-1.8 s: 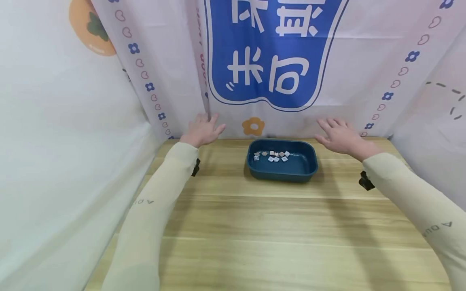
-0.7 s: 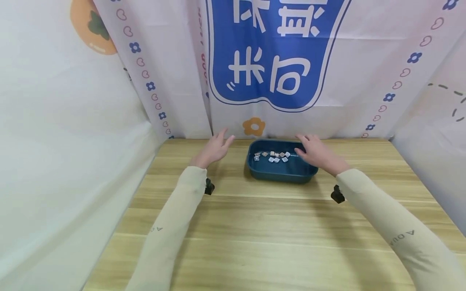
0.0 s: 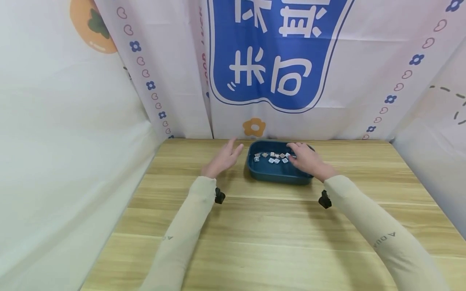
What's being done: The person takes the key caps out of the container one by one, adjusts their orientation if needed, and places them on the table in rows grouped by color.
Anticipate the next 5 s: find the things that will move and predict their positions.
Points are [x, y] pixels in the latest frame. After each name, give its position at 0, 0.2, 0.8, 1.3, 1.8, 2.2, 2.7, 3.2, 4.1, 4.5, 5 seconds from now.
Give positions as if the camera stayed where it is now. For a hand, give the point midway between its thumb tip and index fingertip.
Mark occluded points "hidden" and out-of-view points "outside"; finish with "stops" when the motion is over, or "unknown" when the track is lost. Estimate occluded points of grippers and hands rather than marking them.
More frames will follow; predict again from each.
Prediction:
white keycap: [288, 155] [288, 155] [288, 155] [288, 155] [287, 155] [288, 156] [288, 156] [286, 151] [280, 153] [274, 160] [267, 171]
left hand: [234, 141] [237, 144] [241, 149] [241, 153] [242, 155] stops
right hand: [281, 151] [280, 153] [281, 155] [280, 156] [280, 156] [280, 156] [281, 156] [279, 151] [272, 154] [266, 162] [260, 173]

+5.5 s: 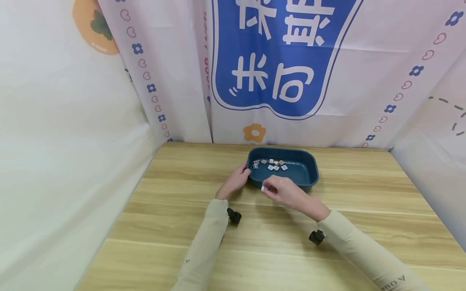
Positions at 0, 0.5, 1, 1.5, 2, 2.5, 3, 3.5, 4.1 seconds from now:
white keycap: [264, 188] [258, 196] [258, 203] [256, 209] stops
right hand: [256, 190] [251, 198] [251, 205] [249, 209] [249, 210] [249, 207] [253, 191] [257, 181] [262, 172]

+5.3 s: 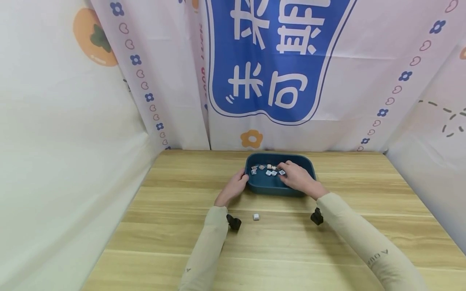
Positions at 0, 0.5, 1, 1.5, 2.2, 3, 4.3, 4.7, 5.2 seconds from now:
white keycap: [282, 172] [282, 172] [282, 172] [282, 171] [282, 168] [281, 166] [274, 179] [272, 186] [267, 196]
right hand: [271, 173] [272, 173] [272, 172] [273, 172] [272, 169] [272, 168] [266, 179] [264, 187] [259, 196]

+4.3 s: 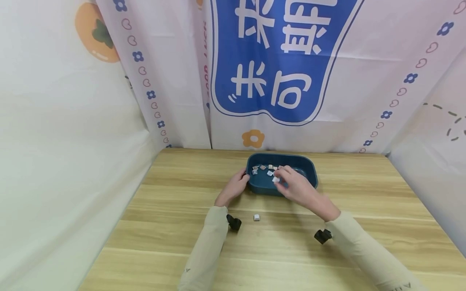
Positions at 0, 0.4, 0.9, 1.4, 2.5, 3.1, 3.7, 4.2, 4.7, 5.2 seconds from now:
white keycap: [276, 179] [274, 187] [269, 196] [266, 205] [263, 215] stops
right hand: [268, 180] [265, 188] [260, 197] [258, 205] [256, 216] [255, 218] [255, 213] [258, 203] [260, 189] [264, 179]

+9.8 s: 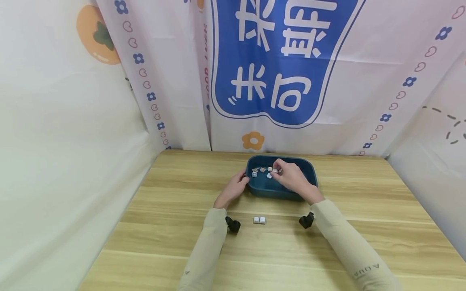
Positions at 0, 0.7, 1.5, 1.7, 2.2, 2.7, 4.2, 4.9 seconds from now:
white keycap: [275, 171] [273, 179] [271, 190] [271, 193] [273, 200] [271, 205] [270, 217] [268, 218]
right hand: [266, 172] [263, 180] [261, 191] [259, 195] [260, 204] [261, 207] [260, 220] [258, 219]

